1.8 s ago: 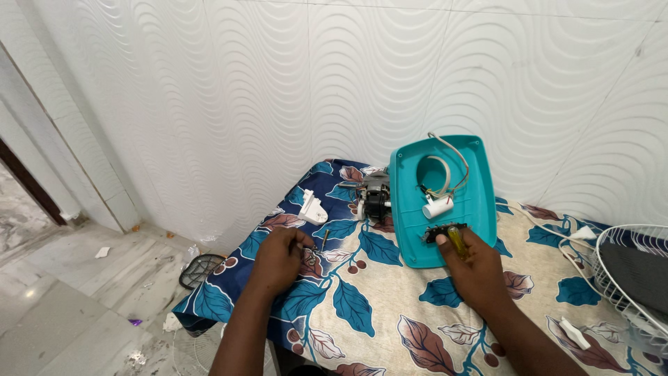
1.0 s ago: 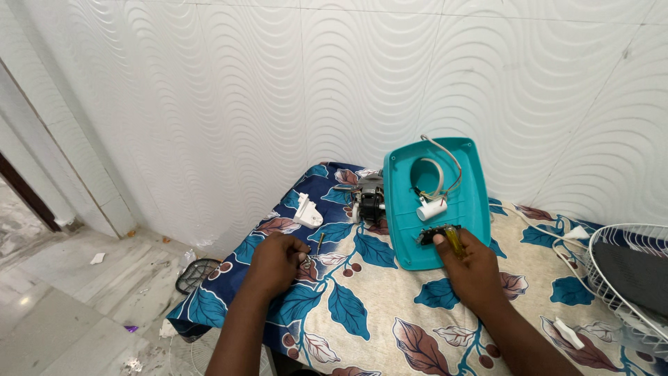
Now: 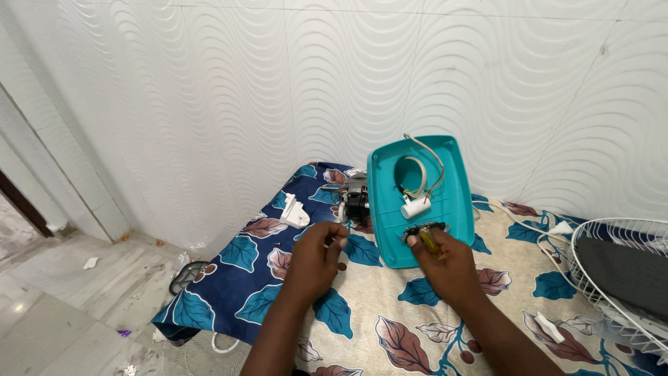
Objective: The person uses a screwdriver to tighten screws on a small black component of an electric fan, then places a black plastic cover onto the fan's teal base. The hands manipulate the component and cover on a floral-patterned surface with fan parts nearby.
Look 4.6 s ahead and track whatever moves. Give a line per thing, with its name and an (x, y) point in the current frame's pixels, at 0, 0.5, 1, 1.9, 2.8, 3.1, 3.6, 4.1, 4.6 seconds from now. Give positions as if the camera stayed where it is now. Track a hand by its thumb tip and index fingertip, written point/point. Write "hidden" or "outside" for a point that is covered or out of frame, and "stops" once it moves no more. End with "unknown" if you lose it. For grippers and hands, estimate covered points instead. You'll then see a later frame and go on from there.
yellow-handled screwdriver: (428, 241) (430, 240) (439, 236) (445, 238) (425, 244) (425, 241) (421, 245) (424, 243) (429, 243)
left hand: (345, 243)/(346, 236) (401, 235)/(412, 226) (410, 239)/(419, 227) (410, 242)/(402, 217) (404, 243)/(398, 231) stops

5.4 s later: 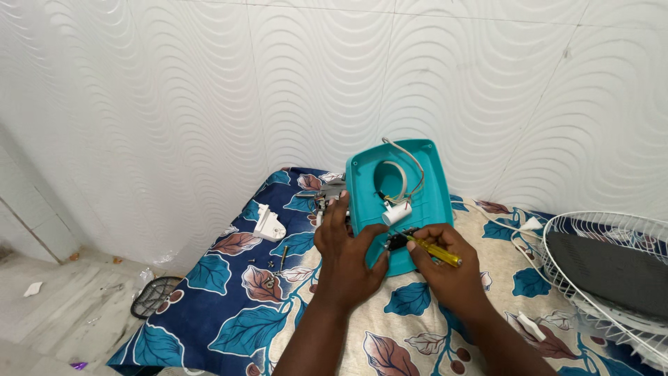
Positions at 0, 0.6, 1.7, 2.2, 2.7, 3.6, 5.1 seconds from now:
yellow-handled screwdriver: (434, 251) (429, 263) (428, 266) (428, 259) (432, 266) (430, 262) (419, 265)
left hand: (387, 254)/(385, 228) (387, 254)/(382, 238) stops
right hand: (410, 247)/(415, 237) (412, 265)/(418, 253) (402, 258)/(423, 275) (406, 258)/(411, 248) (406, 254)/(426, 279) (412, 263)/(417, 251) (402, 267)/(408, 253)

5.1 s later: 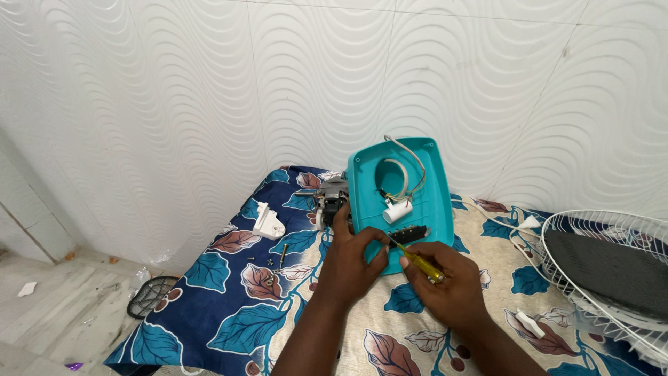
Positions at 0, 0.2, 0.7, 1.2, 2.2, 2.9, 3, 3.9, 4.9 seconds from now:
right hand: (403, 266)/(410, 252) (412, 260)/(418, 247) (411, 260)/(420, 246) (412, 259)/(423, 270) (407, 263)/(414, 251) (404, 267)/(406, 257) (404, 269)/(406, 259) (406, 270)/(403, 255) (407, 262)/(426, 270)

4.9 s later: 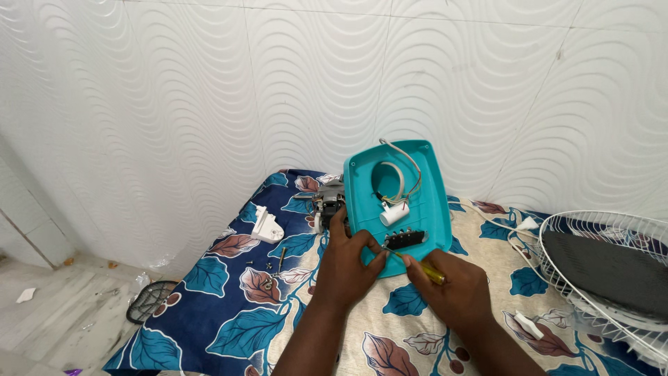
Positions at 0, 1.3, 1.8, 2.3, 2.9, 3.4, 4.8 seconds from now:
yellow-handled screwdriver: (424, 268) (419, 265) (415, 269) (419, 268) (414, 266) (451, 252) (445, 241)
left hand: (386, 256)/(374, 249) (386, 256)/(375, 244) (385, 256)/(376, 241) (385, 256)/(375, 242) (385, 257)/(376, 241) (387, 258)/(376, 242) (394, 256)/(391, 234)
right hand: (406, 263)/(424, 271) (406, 268)/(411, 256) (398, 267)/(406, 264) (397, 267)/(418, 278) (400, 269)/(405, 253) (434, 243)/(434, 245) (423, 246)/(426, 235)

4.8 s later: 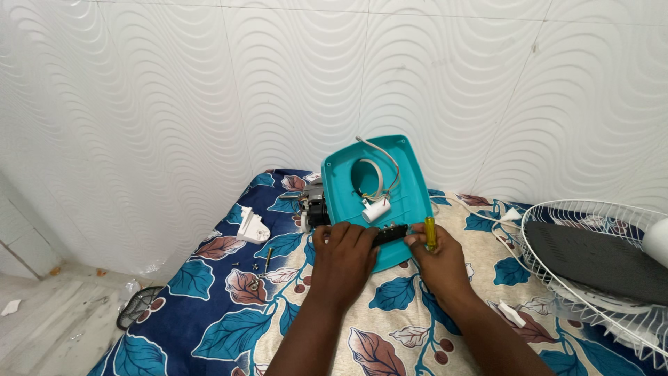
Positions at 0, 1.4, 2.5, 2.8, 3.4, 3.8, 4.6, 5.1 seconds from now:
right hand: (408, 240)/(411, 229) (403, 237)/(404, 230) (409, 237)/(416, 224) (413, 236)/(403, 214) (406, 246)/(400, 228) (407, 242)/(405, 224) (409, 237)/(403, 233) (408, 238)/(406, 226)

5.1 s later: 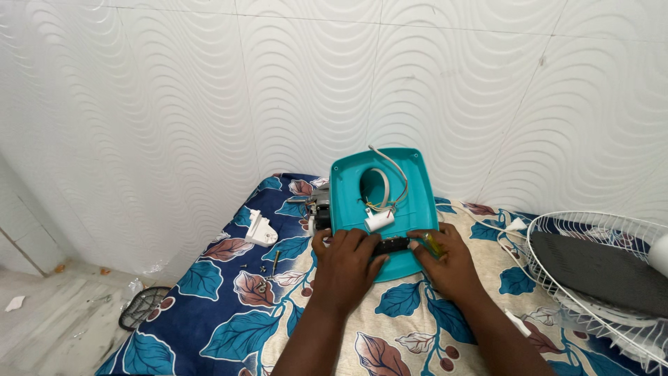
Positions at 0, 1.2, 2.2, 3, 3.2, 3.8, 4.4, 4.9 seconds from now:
yellow-handled screwdriver: (433, 247) (399, 265) (359, 268) (359, 268) (358, 267) (357, 267) (358, 267) (363, 266)
left hand: (386, 260)/(378, 240) (341, 265)/(336, 264) (271, 274)/(259, 263) (251, 274)/(266, 270) (242, 274)/(255, 265) (248, 272)/(257, 267) (255, 272)/(254, 271) (308, 257)/(310, 253)
right hand: (412, 246)/(410, 234) (381, 254)/(384, 252) (337, 261)/(342, 265) (336, 260)/(341, 268) (337, 261)/(341, 268) (336, 260)/(341, 269) (337, 260)/(342, 269) (342, 257)/(344, 265)

